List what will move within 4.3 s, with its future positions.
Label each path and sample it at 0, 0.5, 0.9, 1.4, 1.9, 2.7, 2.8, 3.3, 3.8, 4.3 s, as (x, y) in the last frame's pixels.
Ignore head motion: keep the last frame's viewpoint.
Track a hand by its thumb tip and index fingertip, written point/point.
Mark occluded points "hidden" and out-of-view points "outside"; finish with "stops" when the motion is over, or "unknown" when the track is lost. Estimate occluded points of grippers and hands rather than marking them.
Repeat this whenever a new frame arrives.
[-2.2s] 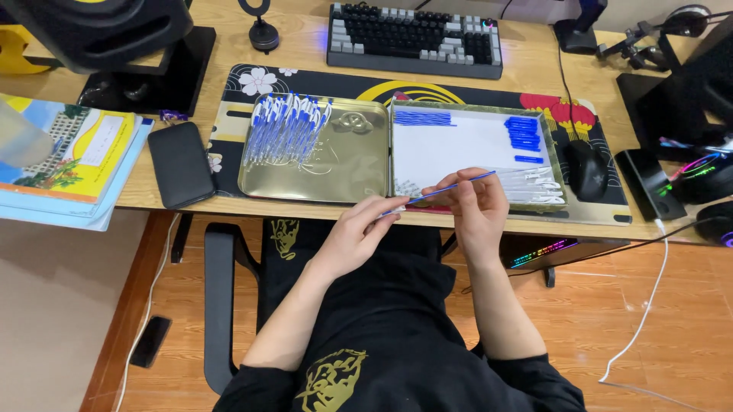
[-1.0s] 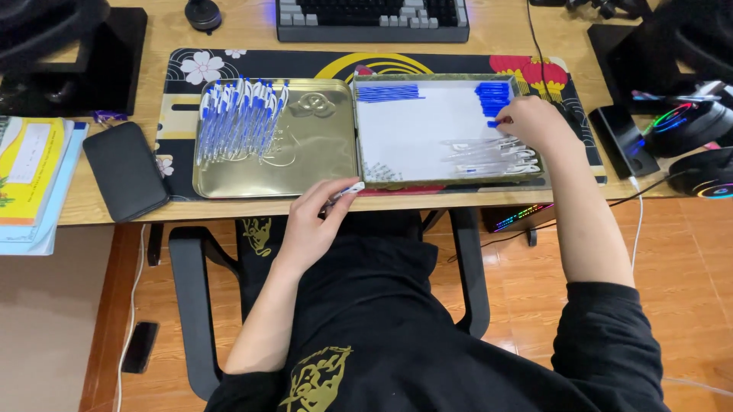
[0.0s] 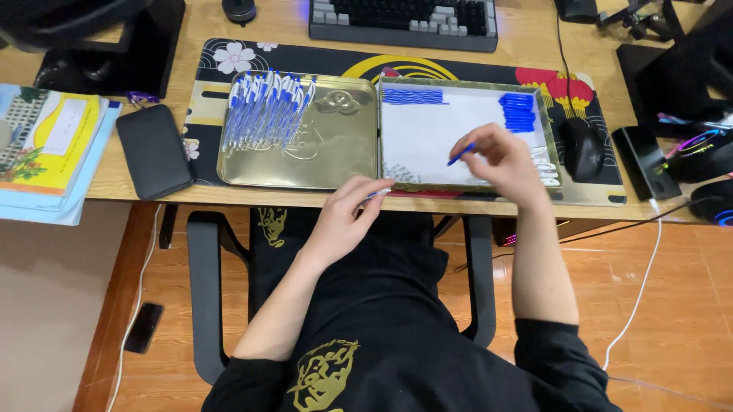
clear pen barrel with white clip: (371, 197) (362, 208) (364, 208) (362, 206) (360, 203) (364, 206) (364, 203) (350, 180) (349, 180) (315, 152)
blue pen plunger: (462, 153) (401, 200) (394, 199) (394, 195) (390, 193) (380, 205) (379, 200) (366, 178) (365, 180) (330, 139)
left hand: (381, 199)/(394, 185) (391, 204)/(391, 194) (388, 204)/(388, 194) (385, 202)/(387, 193) (381, 198)/(385, 189) (389, 208)/(391, 181) (383, 208)/(385, 183) (359, 185)/(351, 165) (360, 185)/(352, 167) (319, 158)/(317, 148)
right hand: (460, 158)/(463, 143) (406, 200)/(408, 191) (409, 191)/(404, 185) (409, 187)/(406, 172) (404, 189)/(405, 182) (388, 203)/(387, 198) (391, 194)/(389, 191) (388, 195)/(380, 167) (391, 198)/(381, 168) (434, 175)/(427, 149)

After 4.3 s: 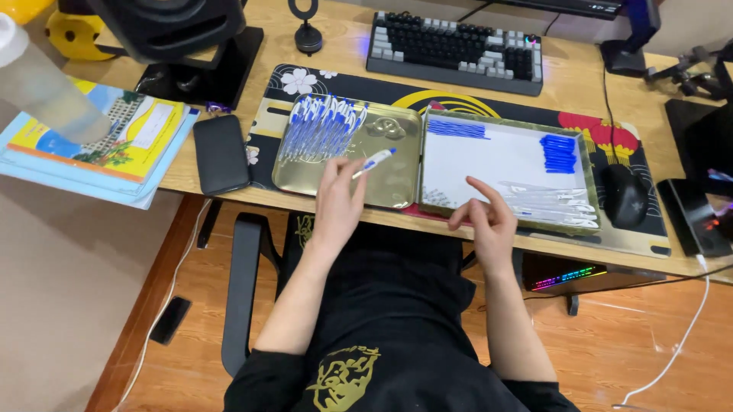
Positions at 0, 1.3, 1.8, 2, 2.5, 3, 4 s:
clear pen barrel with white clip: hidden (533, 185) (469, 152) (427, 158) (384, 158) (385, 170) (420, 215)
left hand: (367, 174)/(366, 165) (355, 130)/(359, 128) (443, 167)/(449, 148) (415, 178)/(426, 166) (376, 189)/(381, 171) (374, 183)/(365, 176) (421, 217)/(429, 204)
right hand: (473, 201)/(468, 176) (520, 188)/(520, 181) (486, 135)/(483, 116) (454, 155)/(450, 133) (437, 191)/(433, 189) (450, 184)/(450, 135) (445, 220)/(445, 216)

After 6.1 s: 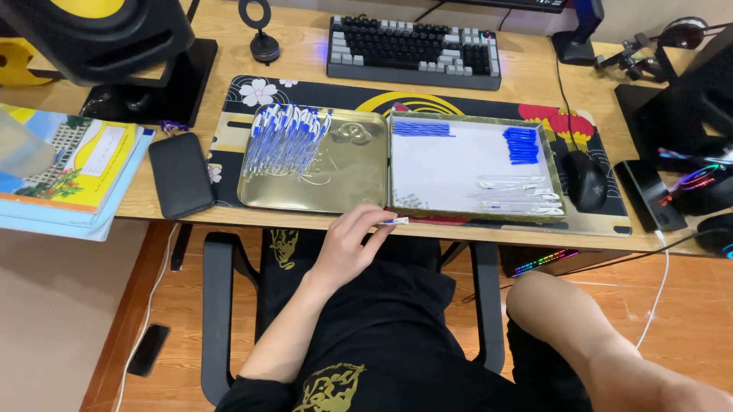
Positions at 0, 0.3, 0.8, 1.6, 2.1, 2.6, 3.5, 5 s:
clear pen barrel with white clip: (384, 223) (367, 206) (341, 187) (354, 197) (370, 218) (366, 215) (374, 216) (377, 230)
thin blue ink refill: hidden hidden hidden (431, 139) (415, 183) (413, 182) hidden hidden
left hand: (393, 225)/(397, 216) (374, 211)/(374, 199) (346, 194)/(343, 178) (364, 202)/(368, 179) (389, 217)/(392, 204) (383, 214)/(385, 203) (391, 215)/(395, 204) (399, 227)/(401, 219)
right hand: outside/(722, 314) (540, 69)/(512, 117) (430, 135)/(435, 136) (434, 136)/(422, 131) (414, 184)/(404, 178) (410, 183)/(406, 174) (517, 165)/(512, 161) (422, 218)/(418, 213)

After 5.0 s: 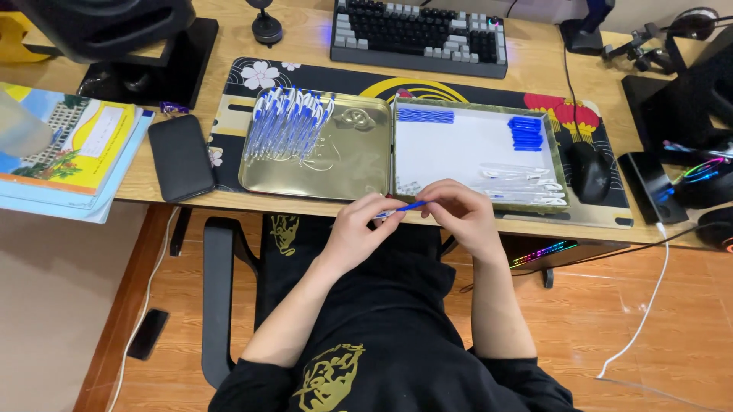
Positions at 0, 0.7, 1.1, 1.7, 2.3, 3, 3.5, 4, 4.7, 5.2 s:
clear pen barrel with white clip: (380, 216) (374, 214) (382, 212) (379, 194) (357, 183) (381, 198) (398, 209) (334, 159) hidden hidden
blue pen plunger: (411, 206) (407, 205) (396, 209) (395, 191) (374, 178) (397, 196) (412, 208) (347, 143) hidden hidden
left hand: (402, 213)/(404, 205) (401, 211)/(408, 201) (402, 215)/(407, 198) (383, 199)/(386, 186) (365, 189)/(362, 177) (402, 212)/(405, 204) (406, 211)/(406, 202) (336, 169)/(333, 153) (274, 110)/(270, 104) (287, 117)/(286, 114)
right hand: (426, 205)/(422, 200) (423, 206)/(415, 198) (409, 212)/(401, 206) (406, 206)/(400, 184) (586, 150)/(590, 145) (402, 207)/(406, 159) (437, 200)/(431, 158) (483, 169)/(474, 158) (501, 166)/(491, 162) (495, 177)/(490, 170)

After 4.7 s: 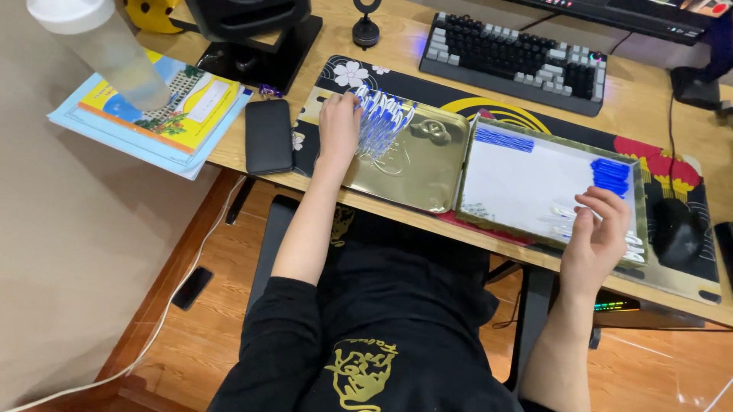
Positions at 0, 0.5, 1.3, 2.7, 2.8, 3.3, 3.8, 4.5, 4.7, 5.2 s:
clear pen barrel with white clip: hidden hidden hidden (423, 160) (423, 166) (413, 183) (452, 213) stops
left hand: (360, 109)/(357, 102) (371, 118)/(370, 114) (408, 132)/(410, 130) (409, 173)/(407, 163) (410, 173)/(408, 162) (417, 180)/(413, 175) (460, 224)/(457, 211) stops
right hand: (586, 206)/(575, 200) (571, 216)/(567, 208) (588, 229)/(580, 224) (482, 206)/(480, 200) (481, 204)/(479, 198) (496, 201)/(490, 197) (501, 208)/(502, 199) (497, 214)/(498, 210) (489, 216)/(489, 212) (489, 216)/(490, 213)

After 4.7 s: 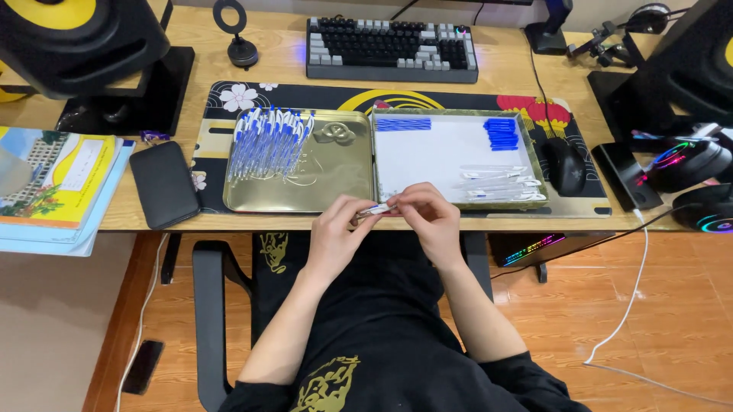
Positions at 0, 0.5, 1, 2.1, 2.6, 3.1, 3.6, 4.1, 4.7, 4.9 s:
right hand: (398, 204)/(397, 200) (399, 203)/(399, 200) (393, 207)/(391, 202) (502, 142)/(499, 136) (513, 160)/(510, 165) (404, 132)/(404, 124) (406, 127)/(407, 124) (417, 132)/(412, 122) (433, 165)/(428, 153) (429, 187)/(425, 179)

